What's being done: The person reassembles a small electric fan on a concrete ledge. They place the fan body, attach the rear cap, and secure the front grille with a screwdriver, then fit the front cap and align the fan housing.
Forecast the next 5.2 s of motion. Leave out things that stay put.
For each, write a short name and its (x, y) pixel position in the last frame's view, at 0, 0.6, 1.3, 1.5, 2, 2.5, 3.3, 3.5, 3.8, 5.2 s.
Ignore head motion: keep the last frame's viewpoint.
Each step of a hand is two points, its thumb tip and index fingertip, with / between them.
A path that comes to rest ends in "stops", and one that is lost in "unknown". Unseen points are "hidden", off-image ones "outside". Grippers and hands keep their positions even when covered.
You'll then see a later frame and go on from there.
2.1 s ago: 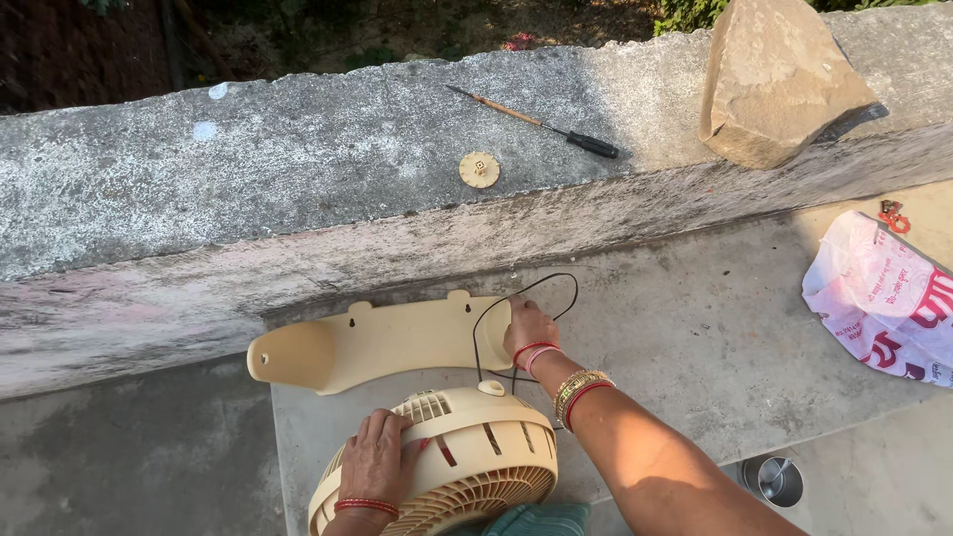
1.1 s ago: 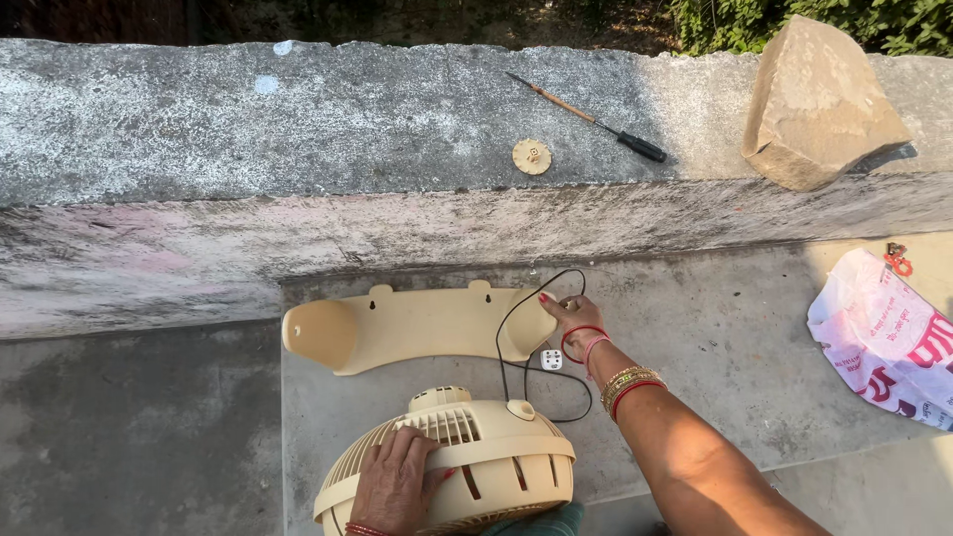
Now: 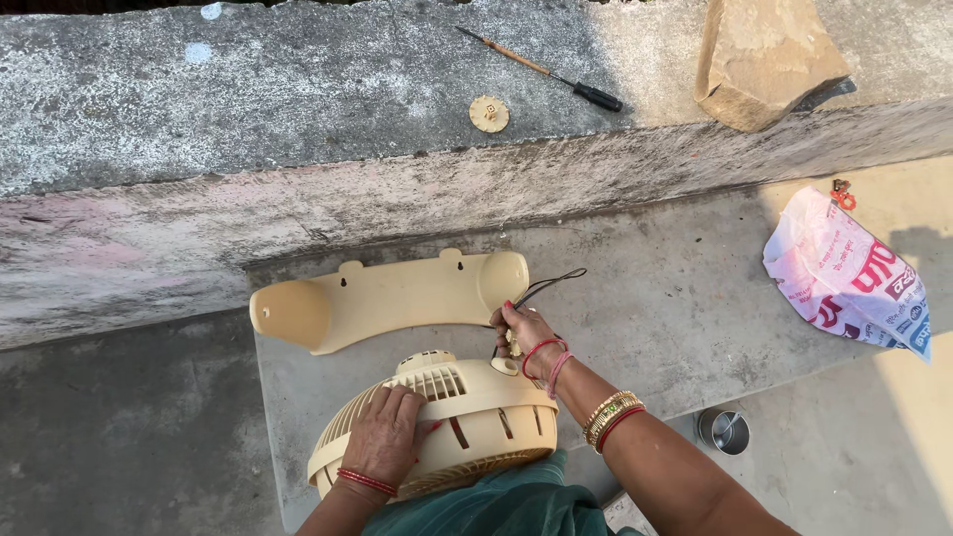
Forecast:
cream electric fan body with cord: (435, 423) (427, 339) (415, 262) (409, 262) (421, 269) (426, 272) (424, 272) (424, 271) (419, 273) (417, 266)
long screwdriver with black handle: (542, 69) (542, 69) (542, 69) (542, 69) (542, 69) (542, 69) (542, 69) (542, 69) (542, 69) (555, 88)
round cream screw knob: (514, 342) (528, 266) (502, 214) hidden hidden hidden hidden (553, 301) hidden hidden
left hand: (435, 423)/(421, 402) (431, 345)/(420, 318) (414, 281)/(400, 252) (420, 279)/(398, 246) (429, 327)/(400, 240) (431, 330)/(396, 259) (439, 331)/(403, 257) (441, 328)/(408, 252) (437, 318)/(413, 238) (448, 318)/(433, 234)
right hand: (506, 304)/(497, 322) (530, 221)/(517, 243) (518, 169)/(500, 187) (492, 161)/(477, 178) (545, 256)/(547, 239) (527, 280)/(527, 261) (531, 297)/(530, 286) (534, 306)/(543, 294) (541, 285)/(540, 280) (593, 135)/(598, 119)

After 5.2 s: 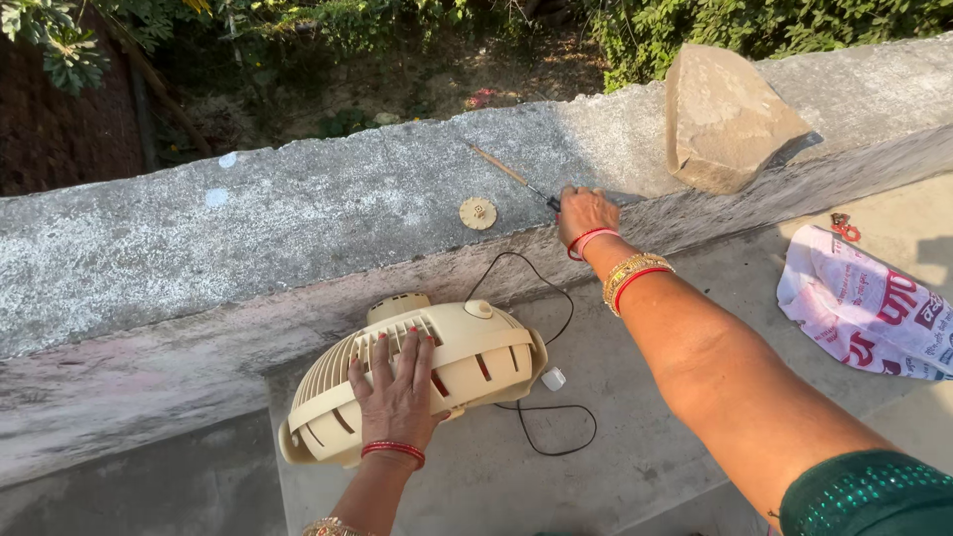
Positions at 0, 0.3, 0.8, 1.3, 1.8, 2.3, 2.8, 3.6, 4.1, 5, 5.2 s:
cream electric fan body with cord: (412, 372) (407, 371) (408, 377) (407, 379) (409, 377) (409, 377) (408, 380) (408, 377) (390, 383) stops
cream fan mounting bracket: (292, 445) (292, 445) (292, 445) (292, 445) (292, 445) (292, 445) (292, 445) (292, 445) (292, 445) (325, 468) (322, 471)
long screwdriver with black handle: (524, 180) (540, 227) (532, 506) (453, 481) (449, 492) (456, 474) (455, 478) (456, 482) (444, 491) stops
left hand: (450, 421)/(425, 338) (445, 415)/(420, 332) (447, 412)/(426, 329) (444, 424)/(419, 337) (448, 424)/(420, 339) (449, 423)/(421, 340) (449, 418)/(421, 340) (449, 425)/(422, 342) (441, 416)/(422, 332) (276, 440)/(289, 442) (272, 442)/(287, 443)
right hand: (567, 217)/(569, 201) (560, 289)/(565, 275) outside (474, 526)/(476, 523) (461, 535)/(458, 521) (480, 522)/(474, 502) (471, 522)/(477, 499) (468, 506)/(476, 484) (498, 365)/(500, 351) (387, 404)/(374, 353) (370, 408)/(369, 358)

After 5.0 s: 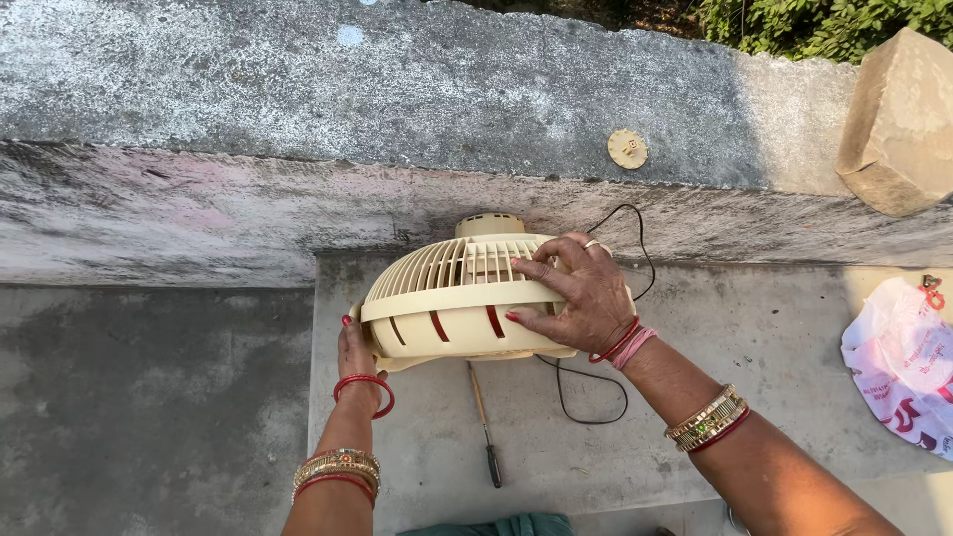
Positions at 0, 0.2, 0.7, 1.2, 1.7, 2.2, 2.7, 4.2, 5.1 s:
cream electric fan body with cord: (488, 295) (492, 303) (491, 300) (496, 311) (505, 310) (521, 296) (534, 297) (527, 308) (539, 317)
cream fan mounting bracket: (384, 363) (384, 366) (373, 355) (367, 322) (378, 313) (476, 325) (588, 340) stops
left hand: (348, 320)/(350, 326) (348, 321)/(350, 327) (345, 311)/(351, 316) (350, 299)/(358, 306) (364, 290)/(371, 296) (382, 268)/(355, 261) (543, 277)/(528, 242) (597, 342)/(593, 265) (607, 357)/(601, 280)
right hand: (511, 323)/(515, 266) (495, 320)/(506, 269) (493, 332)/(506, 287) (503, 342)/(515, 300) (512, 336)/(527, 296) (504, 329)/(523, 291) (553, 297)/(557, 265) (714, 437)/(702, 426) (663, 377)/(650, 374)

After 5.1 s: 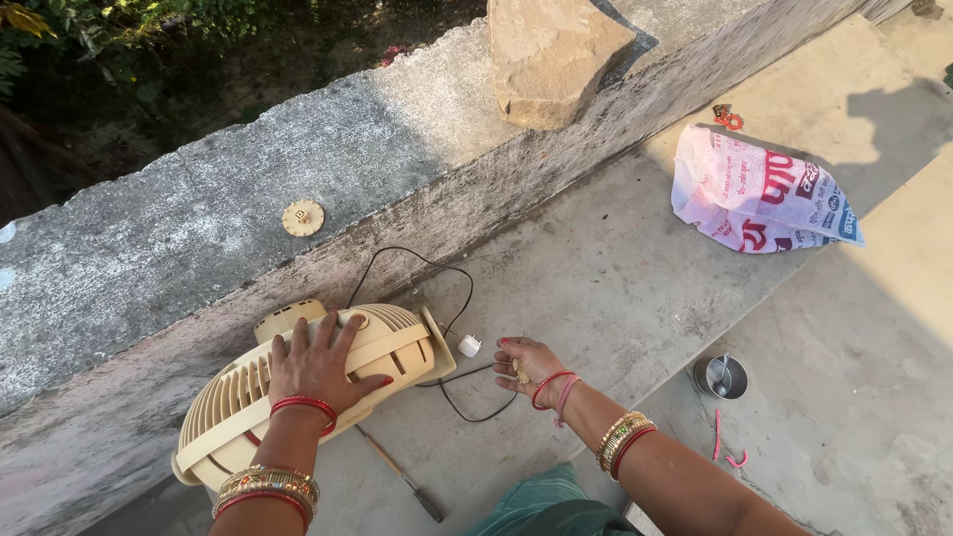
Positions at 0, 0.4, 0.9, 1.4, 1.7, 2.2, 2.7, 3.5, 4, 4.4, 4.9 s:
cream electric fan body with cord: (305, 390) (305, 383) (309, 387) (306, 389) (306, 387) (297, 376) (300, 371) (306, 374) (308, 371) (304, 367) (295, 375)
cream fan mounting bracket: (438, 348) (438, 348) (433, 324) (426, 315) stops
round cream screw knob: (520, 372) (456, 350) (431, 396) (432, 400) (432, 401) (439, 371) (446, 343) (441, 346) (442, 346) (443, 344) (450, 337)
right hand: (502, 342)/(498, 343) (448, 330)/(449, 331) (442, 344)/(415, 368) (444, 346)/(418, 365) (445, 348)/(421, 367) (462, 347)/(459, 331) (450, 346)/(443, 337) (440, 351)/(442, 333) (444, 353)/(443, 321) (448, 350)/(442, 314) (448, 342)/(445, 316)

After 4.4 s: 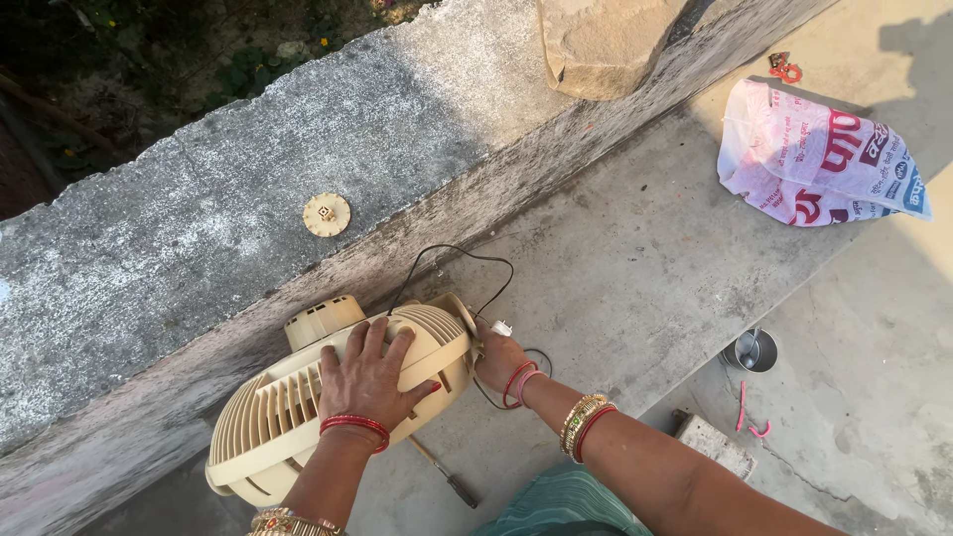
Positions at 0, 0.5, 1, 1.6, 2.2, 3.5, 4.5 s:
cream electric fan body with cord: (340, 395) (329, 403) (328, 403) (334, 398) (324, 412) (319, 423) (325, 410)
round cream screw knob: (476, 350) (484, 343) (487, 347) (488, 349) (456, 344) hidden hidden
left hand: (439, 390)/(407, 334) (438, 388)/(409, 336) (438, 386)/(410, 334) (445, 387)/(415, 331) (445, 412)/(400, 328) (381, 481)/(327, 396) (374, 474)/(325, 391)
right hand: (483, 358)/(475, 317) (483, 349)/(477, 319) (481, 359)/(475, 319) (485, 361)/(480, 317) (428, 350)/(420, 314) (441, 426)/(377, 350) (435, 417)/(381, 346)

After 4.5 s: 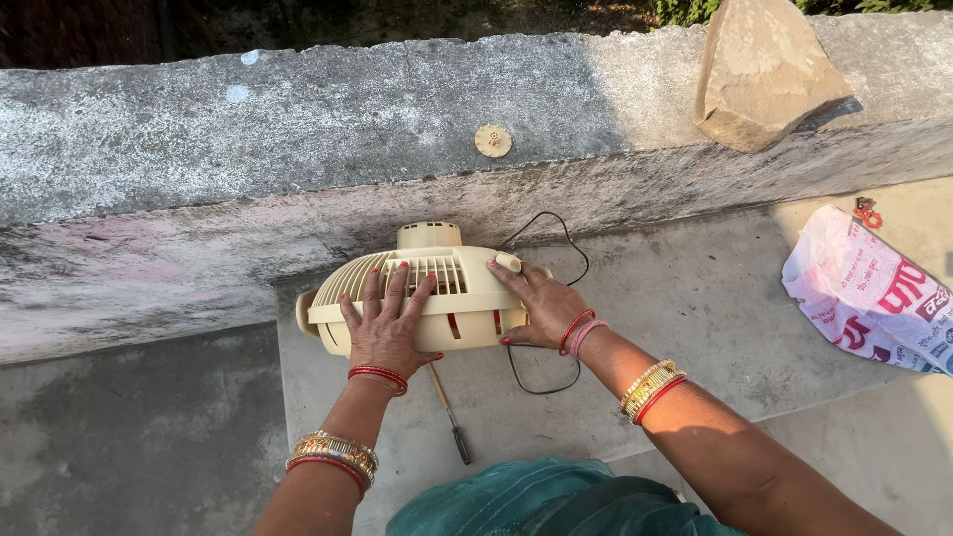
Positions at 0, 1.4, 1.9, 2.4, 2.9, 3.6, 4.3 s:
round cream screw knob: hidden (572, 348) (563, 339) (543, 306) stops
left hand: (441, 367)/(433, 281) (495, 346)/(490, 276) (497, 345)/(491, 276) (482, 359)/(498, 276) (480, 355)/(496, 277) (480, 349)/(493, 272) (484, 357)/(493, 271)
right hand: (505, 344)/(488, 264) (553, 348)/(560, 328) (550, 340)/(552, 323) (538, 309)/(543, 279) (538, 308)/(544, 275) stops

